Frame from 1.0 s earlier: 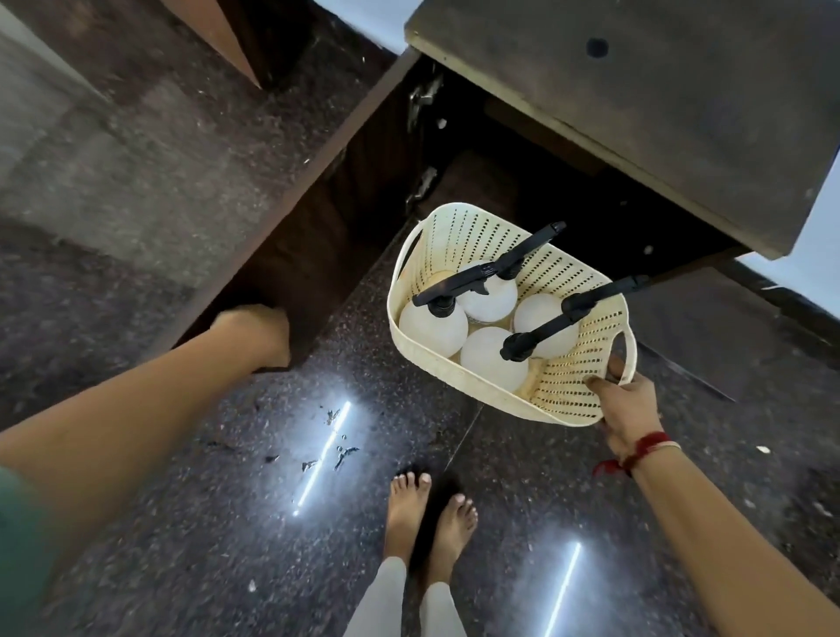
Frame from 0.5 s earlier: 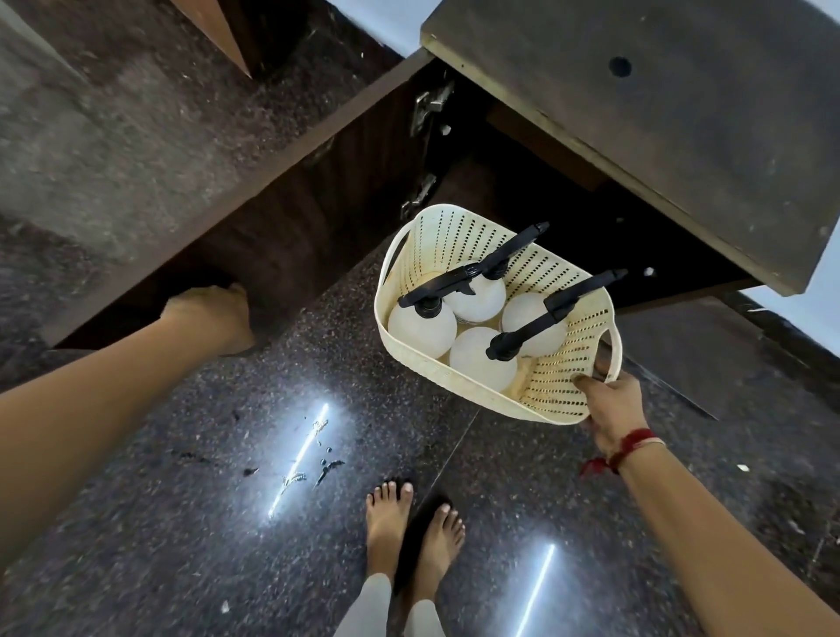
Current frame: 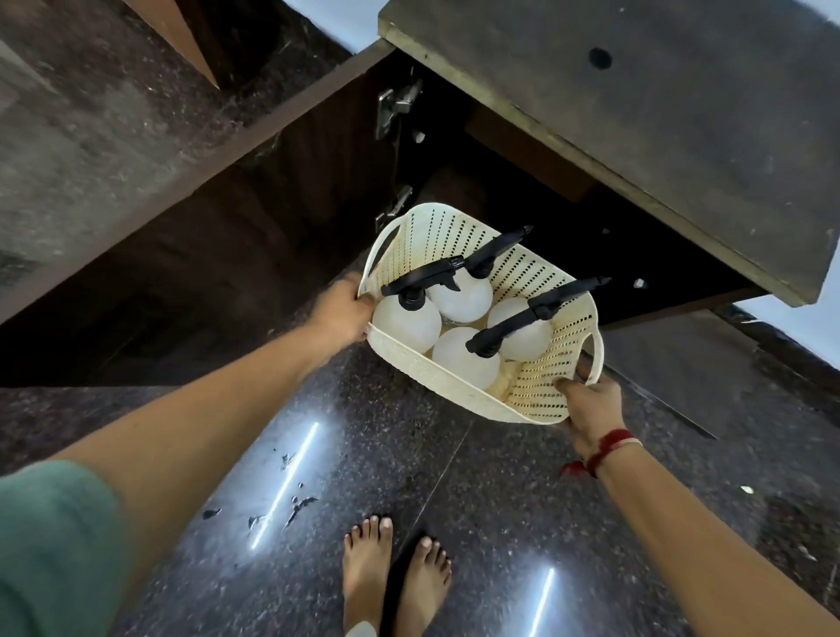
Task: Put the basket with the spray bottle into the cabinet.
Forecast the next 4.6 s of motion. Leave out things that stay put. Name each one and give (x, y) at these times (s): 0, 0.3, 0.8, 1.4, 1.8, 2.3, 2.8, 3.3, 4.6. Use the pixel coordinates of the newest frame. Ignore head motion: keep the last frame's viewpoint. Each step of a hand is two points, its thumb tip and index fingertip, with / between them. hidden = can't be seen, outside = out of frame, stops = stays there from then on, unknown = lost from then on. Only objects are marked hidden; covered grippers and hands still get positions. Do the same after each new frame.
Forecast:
cream plastic basket with spray bottles: (482, 318) (486, 285) (491, 252) (513, 211) (517, 207) (507, 202) (507, 202) (507, 202) hidden
dark brown cabinet door: (210, 256) (210, 256) (210, 256) (210, 256) (210, 256) (210, 256) (210, 256) (239, 278) (522, 221)
left hand: (371, 293)/(377, 284) (389, 264)/(398, 254) (403, 234)/(410, 223) (437, 195)/(435, 182) (441, 187)/(438, 173) (402, 277)/(388, 247) (154, 281)/(86, 165) (171, 366)/(155, 280) (576, 335)/(610, 277)
right hand: (553, 382)/(554, 364) (540, 341)/(541, 324) (543, 289)/(544, 286) (567, 249)/(577, 235) (567, 237)/(571, 232) (456, 293)/(488, 270) (146, 215)/(138, 91) (172, 258)/(203, 197) (631, 274)/(602, 229)

